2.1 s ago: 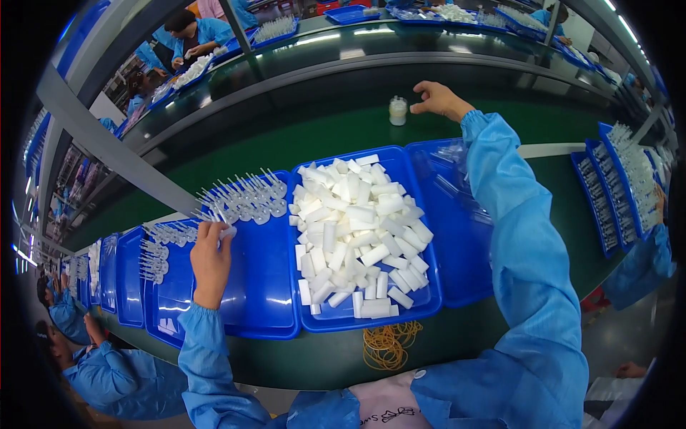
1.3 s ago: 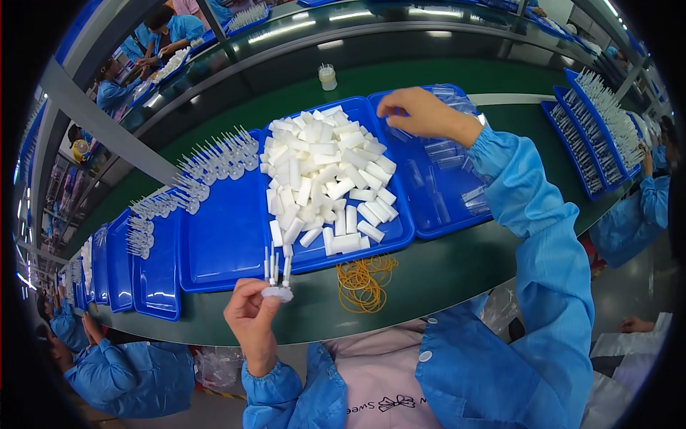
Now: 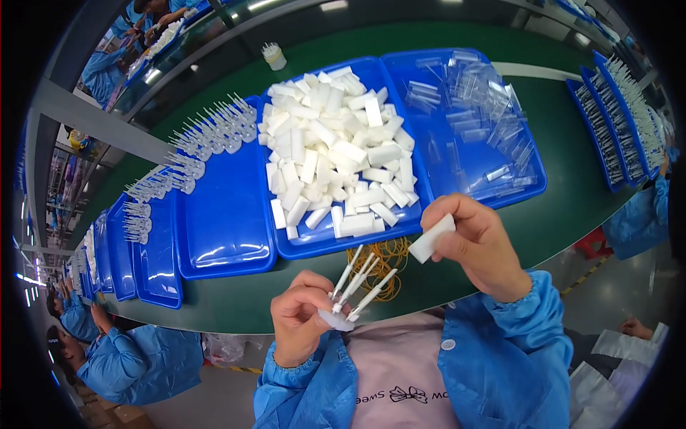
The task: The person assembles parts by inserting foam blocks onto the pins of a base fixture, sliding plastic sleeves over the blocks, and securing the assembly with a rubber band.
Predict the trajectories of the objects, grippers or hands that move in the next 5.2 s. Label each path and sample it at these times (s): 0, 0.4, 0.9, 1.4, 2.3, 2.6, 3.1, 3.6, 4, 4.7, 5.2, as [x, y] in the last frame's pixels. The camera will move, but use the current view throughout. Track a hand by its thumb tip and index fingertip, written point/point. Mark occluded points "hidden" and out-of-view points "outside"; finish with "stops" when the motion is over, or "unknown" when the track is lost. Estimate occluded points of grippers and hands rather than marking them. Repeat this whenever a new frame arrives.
round base fixture with pins: [340, 314] [372, 307] [378, 310] [375, 302] [373, 285] [372, 284] [371, 279] [363, 271] [354, 274] stops
white foam block: [432, 238] [429, 237] [415, 260] [391, 289] [389, 262] [389, 260] [395, 262] [384, 253] [371, 255] [382, 254] [386, 255]
white foam block: [406, 175] [406, 175] [406, 175] [406, 175] [398, 194] [395, 199] [391, 233] [370, 245] [361, 250] [372, 252] [376, 253]
white foam block: [384, 154] [384, 154] [384, 154] [384, 154] [384, 154] [384, 154] [384, 154] [384, 154] [379, 169] [380, 192] [367, 245]
left hand: [332, 316]/[330, 304] [366, 303]/[361, 297] [374, 316]/[372, 294] [375, 308]/[353, 266] [368, 289]/[365, 276] [362, 285]/[360, 269] [370, 285]/[369, 267] [360, 277]/[352, 260] [349, 278]/[343, 263] [357, 279]/[353, 267] [363, 280]/[342, 252]
right hand: [442, 225]/[420, 218] [446, 214]/[428, 210] [426, 241]/[423, 237] [401, 279]/[402, 269] [411, 182]/[386, 166] [414, 184]/[386, 170] [406, 215]/[386, 188] [395, 195]/[383, 172] [381, 175]/[375, 153] [388, 183]/[373, 165] [377, 228]/[375, 224]

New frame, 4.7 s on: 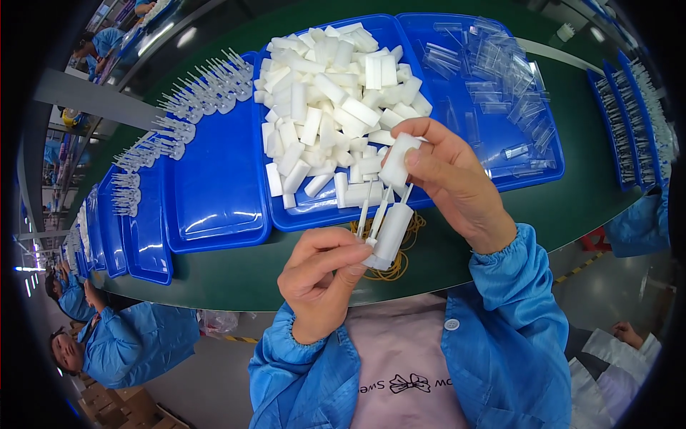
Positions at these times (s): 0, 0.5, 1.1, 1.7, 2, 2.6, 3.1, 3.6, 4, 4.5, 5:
round base fixture with pins: [374, 257] [369, 256] [337, 243] [350, 254] [352, 269] [362, 267] [343, 256] [353, 281] [360, 287] [374, 278] [383, 290]
white foam block: [397, 233] [401, 235] [363, 221] [375, 233] [375, 249] hidden hidden hidden hidden hidden hidden
white foam block: [387, 231] [393, 233] [354, 218] [364, 227] [366, 250] hidden hidden hidden hidden hidden hidden
white foam block: [400, 161] [382, 224] [343, 214] [353, 226] hidden hidden hidden hidden hidden hidden hidden
white foam block: [373, 165] [373, 165] [379, 165] [372, 176] [373, 204] [376, 250] [354, 230] [365, 250] [372, 256] hidden hidden
white foam block: hidden hidden hidden hidden hidden [344, 124] [336, 126] [366, 156] [358, 179] [360, 243] [375, 256]
left hand: [366, 260]/[362, 246] [373, 262]/[351, 228] [334, 249]/[323, 233] [340, 256]/[335, 239] [341, 270]/[344, 257] [363, 271]/[346, 240] [332, 259]/[325, 245] [341, 276]/[335, 268] [348, 282]/[344, 274] [360, 289]/[367, 272] [394, 310]/[364, 230]
right hand: [410, 152]/[391, 130] [396, 203]/[392, 198] [388, 170]/[380, 152] [381, 184]/[367, 166] [394, 195]/[368, 186] [384, 245]/[379, 239] [352, 143]/[327, 133] [381, 143]/[358, 129] [380, 161]/[348, 147] [378, 222]/[369, 214] [402, 274]/[400, 266]

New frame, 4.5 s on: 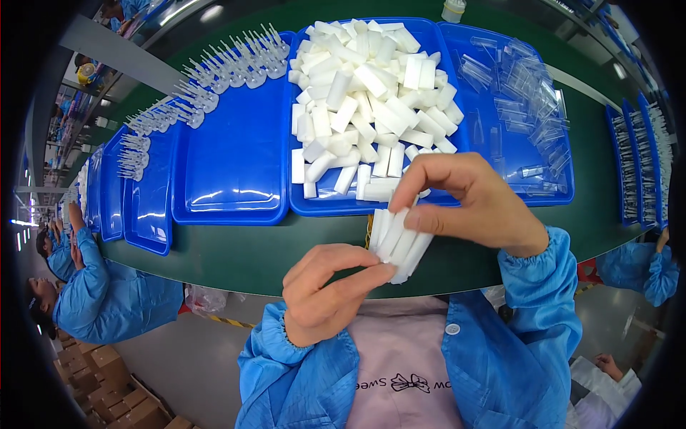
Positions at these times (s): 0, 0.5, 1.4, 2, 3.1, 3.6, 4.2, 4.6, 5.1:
round base fixture with pins: [389, 272] [398, 285] [392, 249] [399, 245] [398, 254] [398, 250] [391, 246] [403, 274] [393, 265]
white foam block: [393, 234] [403, 249] hidden hidden hidden hidden hidden hidden hidden
clear plastic sleeve: hidden hidden hidden [500, 232] [456, 238] [456, 227] [464, 233] [445, 265] [435, 253]
left hand: [371, 283]/[385, 266] [405, 307]/[386, 224] [387, 241]/[399, 218] [401, 253]/[396, 216] [411, 269]/[404, 227] [412, 259]/[407, 221] [405, 271]/[381, 228] [420, 298]/[401, 263] [419, 289]/[397, 258]
right hand: [407, 216]/[398, 207] [422, 271]/[424, 262] [476, 214]/[484, 178] [487, 237]/[519, 192] [453, 259]/[478, 213] [454, 243]/[469, 205] [486, 230]/[486, 207] [465, 262]/[469, 244] [454, 247]/[460, 230]

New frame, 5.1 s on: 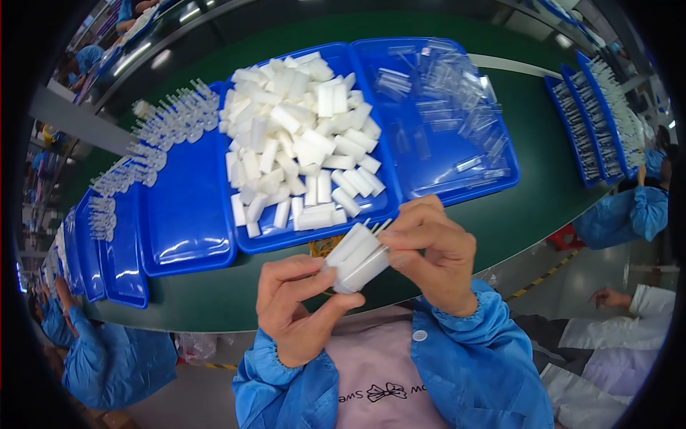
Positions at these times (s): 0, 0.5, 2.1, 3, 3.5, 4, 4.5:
round base fixture with pins: [341, 283] [338, 283] [532, 237] stops
left hand: [363, 302]/[331, 277] [361, 305]/[329, 279] [299, 283]/[290, 271] [289, 291]/[287, 286] stops
right hand: [383, 257]/[382, 241] [380, 264]/[382, 244] [405, 251]/[415, 225] [391, 261]/[391, 252] stops

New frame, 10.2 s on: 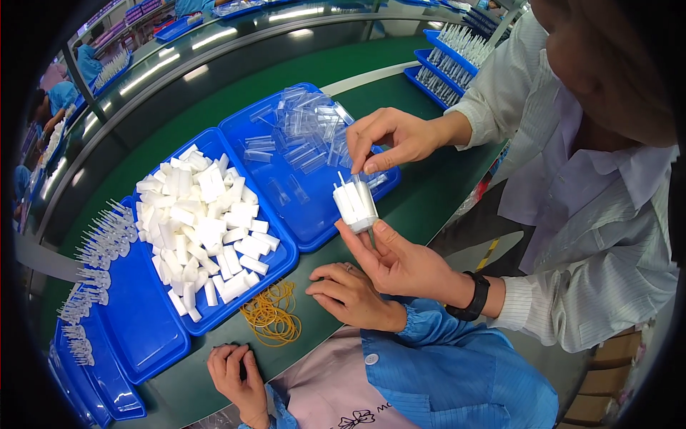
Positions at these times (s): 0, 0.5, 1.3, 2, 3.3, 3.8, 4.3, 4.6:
right hand: [317, 298]/[313, 292] [318, 298]/[313, 292] [329, 287]/[321, 280] [336, 273]/[331, 274] [316, 296]/[312, 291] stops

